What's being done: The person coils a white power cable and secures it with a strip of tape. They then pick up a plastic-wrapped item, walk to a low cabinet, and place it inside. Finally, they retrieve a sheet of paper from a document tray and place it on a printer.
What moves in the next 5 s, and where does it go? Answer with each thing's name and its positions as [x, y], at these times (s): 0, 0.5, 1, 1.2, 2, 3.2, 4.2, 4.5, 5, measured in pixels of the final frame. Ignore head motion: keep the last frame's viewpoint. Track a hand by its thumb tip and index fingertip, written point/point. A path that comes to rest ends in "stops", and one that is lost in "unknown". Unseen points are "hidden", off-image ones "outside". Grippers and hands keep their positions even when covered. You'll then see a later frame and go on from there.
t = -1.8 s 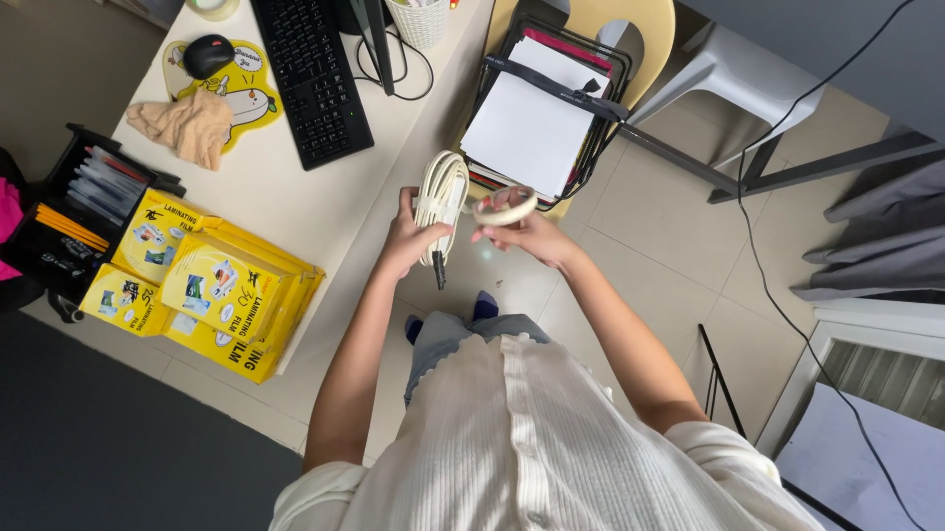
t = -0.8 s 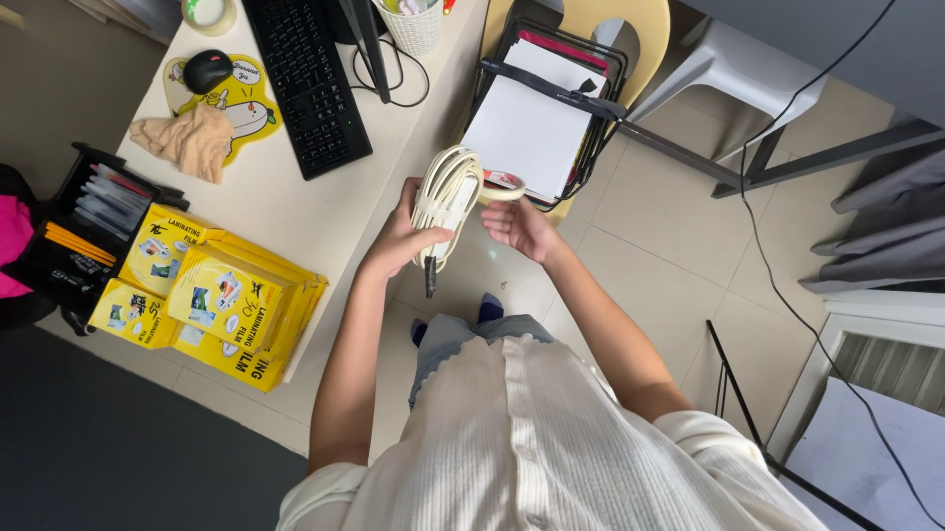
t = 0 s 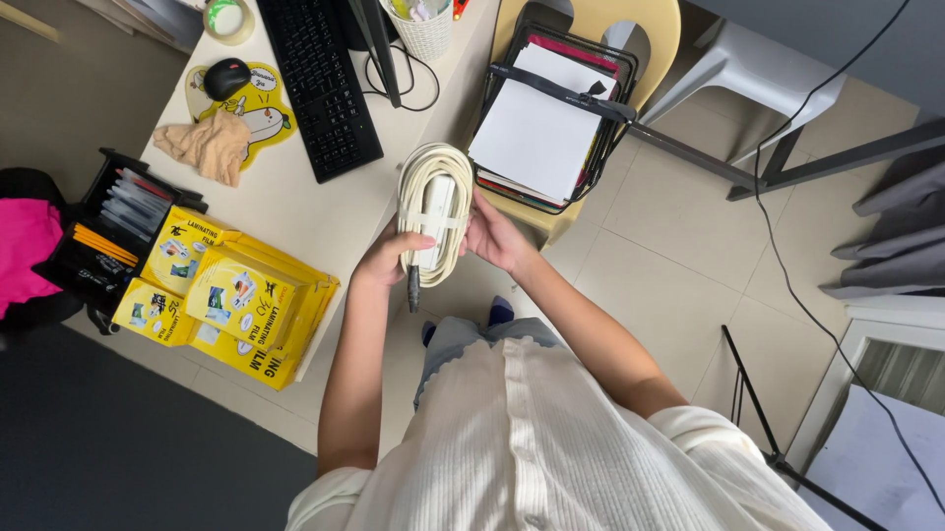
coiled white power cable: [434, 214] [402, 204] [391, 201] [401, 203] [450, 210] [496, 244] [491, 242] [491, 242] [479, 233]
roll of white masking tape: [496, 168] [496, 151] [515, 168] [528, 165] [452, 182] [462, 148] [474, 181] [510, 186] [500, 206]
left hand: [428, 239]/[442, 204] [409, 228]/[425, 191] [386, 224]/[412, 184] [396, 225]/[424, 192] [458, 218]/[449, 183] [479, 275]/[478, 226] [463, 266]/[488, 230] [465, 266]/[487, 232] [473, 256]/[470, 218]
right hand: [478, 187]/[449, 200] [513, 170]/[529, 155] [537, 166]/[537, 152] [541, 151]/[548, 154] [468, 201]/[475, 185] [451, 166]/[476, 166] [464, 188]/[478, 196] [496, 185]/[492, 187] [493, 253]/[476, 225]

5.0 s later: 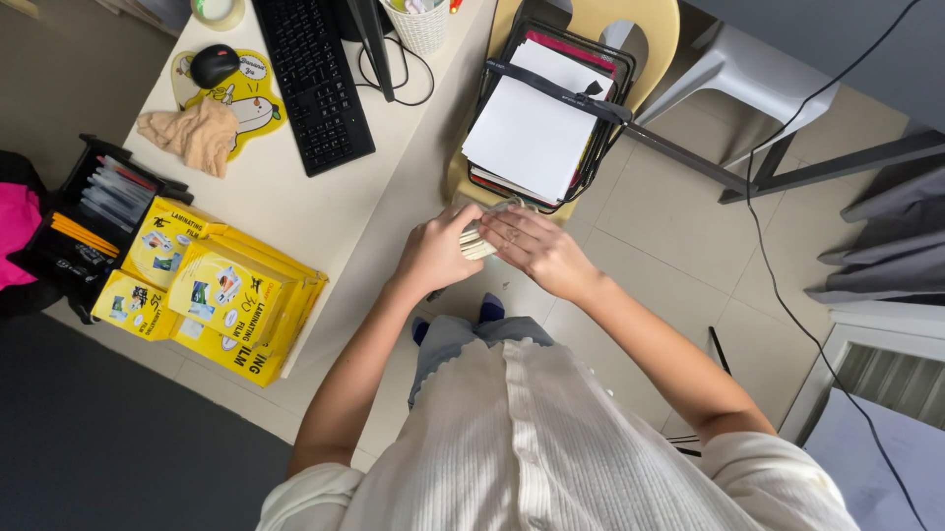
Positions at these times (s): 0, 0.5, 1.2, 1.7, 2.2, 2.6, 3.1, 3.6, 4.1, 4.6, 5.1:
coiled white power cable: [484, 233] [487, 250] [472, 226] [443, 214] [452, 204] [477, 204] [478, 222] [475, 242] [482, 242] [473, 238] [502, 248]
roll of white masking tape: [506, 207] [513, 215] [521, 225] [520, 241] [520, 215] [515, 215] [497, 194] [501, 201] [478, 191] [492, 192] [476, 177]
left hand: [478, 256]/[476, 218] [489, 265]/[494, 219] [449, 233]/[490, 229] [425, 220]/[466, 208] [451, 218]/[466, 197] [486, 228]/[467, 196] [490, 237]/[468, 194] [486, 226]/[486, 207] [484, 226]/[491, 223] [469, 212]/[495, 219] [508, 261]/[502, 216]
right hand: [498, 253]/[482, 225] [501, 247]/[477, 230] [503, 231]/[485, 219] [520, 228]/[502, 220] [511, 217]/[508, 211] [506, 224]/[505, 218] [499, 204]/[479, 193] [496, 198]/[467, 187] [458, 175]/[437, 175] [483, 190]/[456, 179] [458, 156]/[439, 154]

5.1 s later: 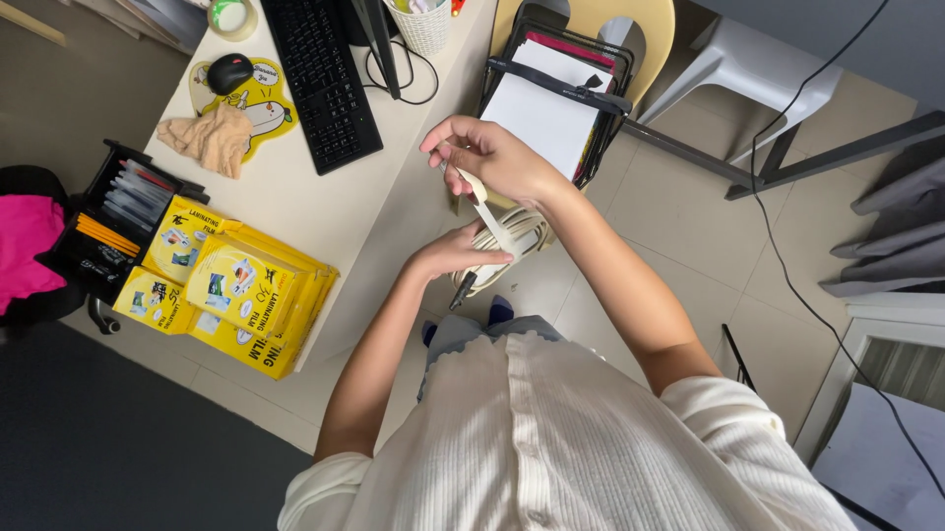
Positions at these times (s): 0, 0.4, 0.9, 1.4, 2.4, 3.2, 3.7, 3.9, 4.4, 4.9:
coiled white power cable: [502, 246] [507, 243] [506, 253] [504, 271] [497, 265] [455, 151] [480, 92] [495, 70] [506, 26] [500, 11]
roll of white masking tape: [464, 174] [472, 168] [496, 174] [512, 212] hidden [463, 27] outside outside outside outside
left hand: [506, 259]/[501, 214] [505, 266]/[499, 222] [493, 275]/[497, 231] [487, 286]/[492, 247] [474, 286]/[505, 233] [429, 174]/[458, 130] [461, 123]/[481, 75] [482, 108]/[494, 49] [499, 72]/[491, 4] [499, 58]/outside
right hand: [444, 154]/[425, 153] [469, 174]/[453, 148] [496, 189]/[484, 180] [510, 223]/[496, 215] [506, 232]/[508, 228] [478, 100]/[476, 91] outside outside outside outside

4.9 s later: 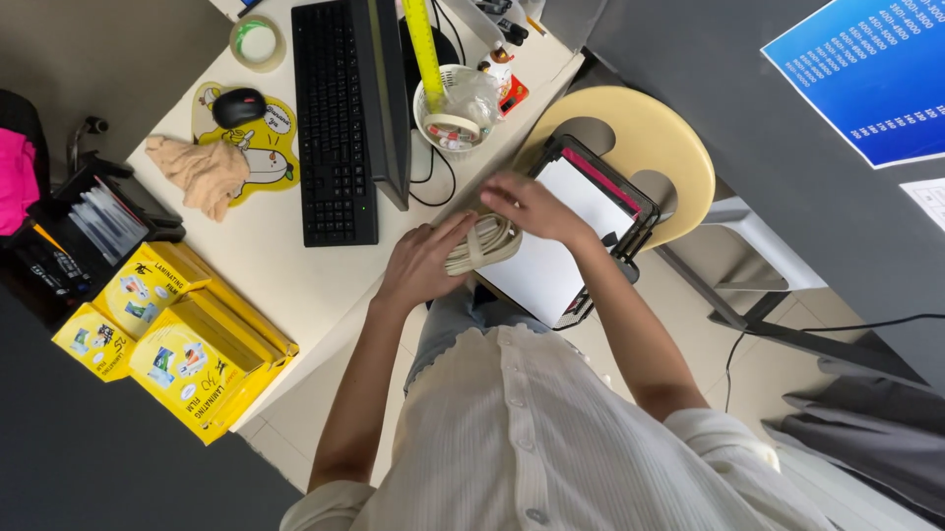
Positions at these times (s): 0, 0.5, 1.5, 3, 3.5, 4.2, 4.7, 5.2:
coiled white power cable: [480, 243] [479, 241] [436, 234] [353, 251] [365, 232] [343, 230] [319, 220] [315, 219]
left hand: [462, 275]/[474, 215] [466, 270]/[475, 212] [429, 238]/[422, 214] [323, 251]/[345, 244] [340, 232]/[359, 226] [321, 236]/[337, 227] [338, 227]/[321, 221] [346, 224]/[321, 216]
right hand: [485, 202]/[483, 188] [497, 212]/[480, 210] [446, 234]/[437, 209] [373, 233]/[370, 229] [388, 211]/[375, 217] [351, 207]/[350, 216] [342, 227]/[341, 201] [349, 224]/[348, 196]

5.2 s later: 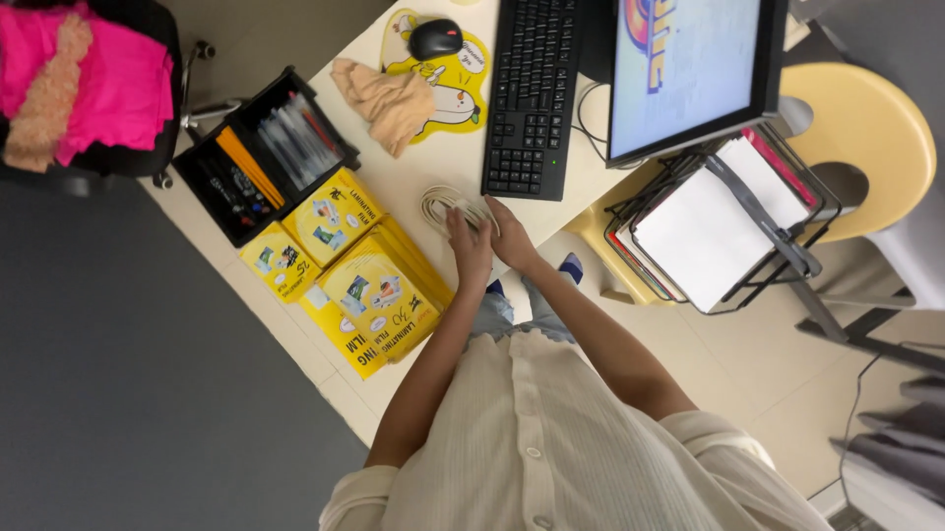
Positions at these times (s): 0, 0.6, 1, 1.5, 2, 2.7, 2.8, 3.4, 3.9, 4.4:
coiled white power cable: [455, 212] [449, 238] stops
roll of white masking tape: [697, 173] [697, 173] [697, 173] [697, 173] [697, 173] [697, 173] [672, 71] [714, 160] [689, 251] [623, 326]
white basket cup with yellow ruler: [736, 80] [736, 80] [736, 80] [736, 80] [736, 80] [747, 34] [744, 37] [812, 133] [779, 244] [665, 319]
clear plastic wrapper: [750, 63] [750, 63] [750, 63] [750, 63] [750, 63] [750, 63] [810, 6] [919, 104] [922, 237] [917, 423]
black document tray with papers: [718, 221] [718, 221] [707, 312] [713, 305] [739, 175] stops
left hand: [484, 221]/[455, 210] [620, 303]/[626, 286] [610, 318]/[601, 285] [623, 313]/[609, 290] [633, 310]/[628, 290] [646, 142]/[631, 112] [643, 144]/[624, 112] [678, 204]/[642, 137] [662, 270]/[608, 213] [606, 308]/[544, 272]
right hand: [485, 221]/[488, 193] [625, 314]/[639, 295] [667, 379]/[692, 374] [681, 369]/[696, 361] [653, 330]/[671, 306] [643, 113]/[669, 76] [644, 115]/[662, 88] [688, 200]/[704, 190] [679, 283]/[694, 262] [638, 319]/[637, 296]

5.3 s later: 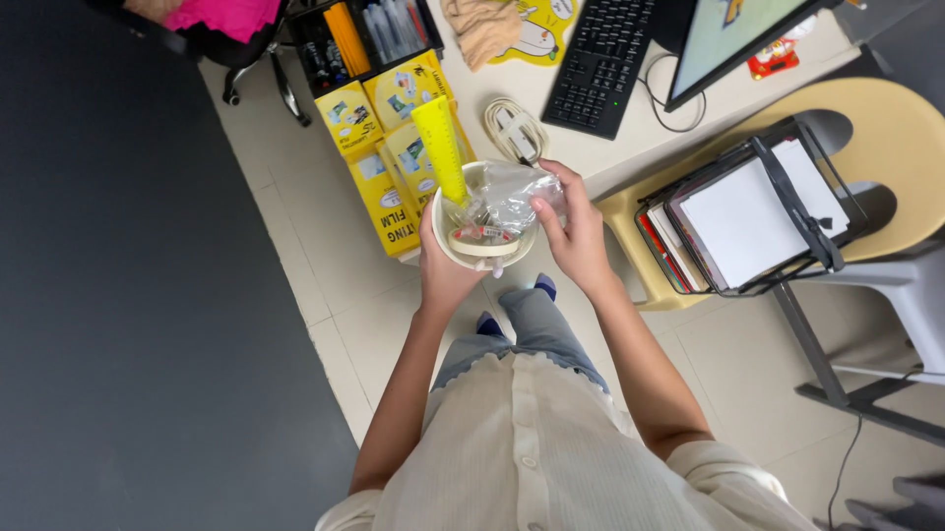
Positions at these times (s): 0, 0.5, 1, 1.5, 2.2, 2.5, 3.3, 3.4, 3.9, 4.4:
roll of white masking tape: [484, 240] [512, 209] [616, 110] [641, 14] outside outside hidden hidden hidden hidden
white basket cup with yellow ruler: [484, 217] [520, 185] [632, 84] outside outside outside outside outside outside hidden
clear plastic wrapper: [520, 193] [536, 196] [618, 128] [616, 57] [647, 45] [578, 107] [432, 202] [425, 205] [371, 180] [315, 120]
left hand: [507, 257]/[434, 200] [525, 226]/[484, 150] [622, 144]/[602, 66] [646, 55]/outside [631, 72]/[615, 68] [603, 41]/[603, 29] [388, 141]/[421, 137] [394, 155]/[412, 145] [339, 157]/[347, 132] [221, 35]/[231, 39]
right hand: [533, 201]/[545, 166] [545, 196]/[549, 157] [648, 104]/[670, 49] [659, 13]/outside outside [608, 70]/[632, 17] [389, 218]/[374, 136] [384, 227]/[365, 143] [317, 182]/[294, 106] [242, 93]/[239, 45]

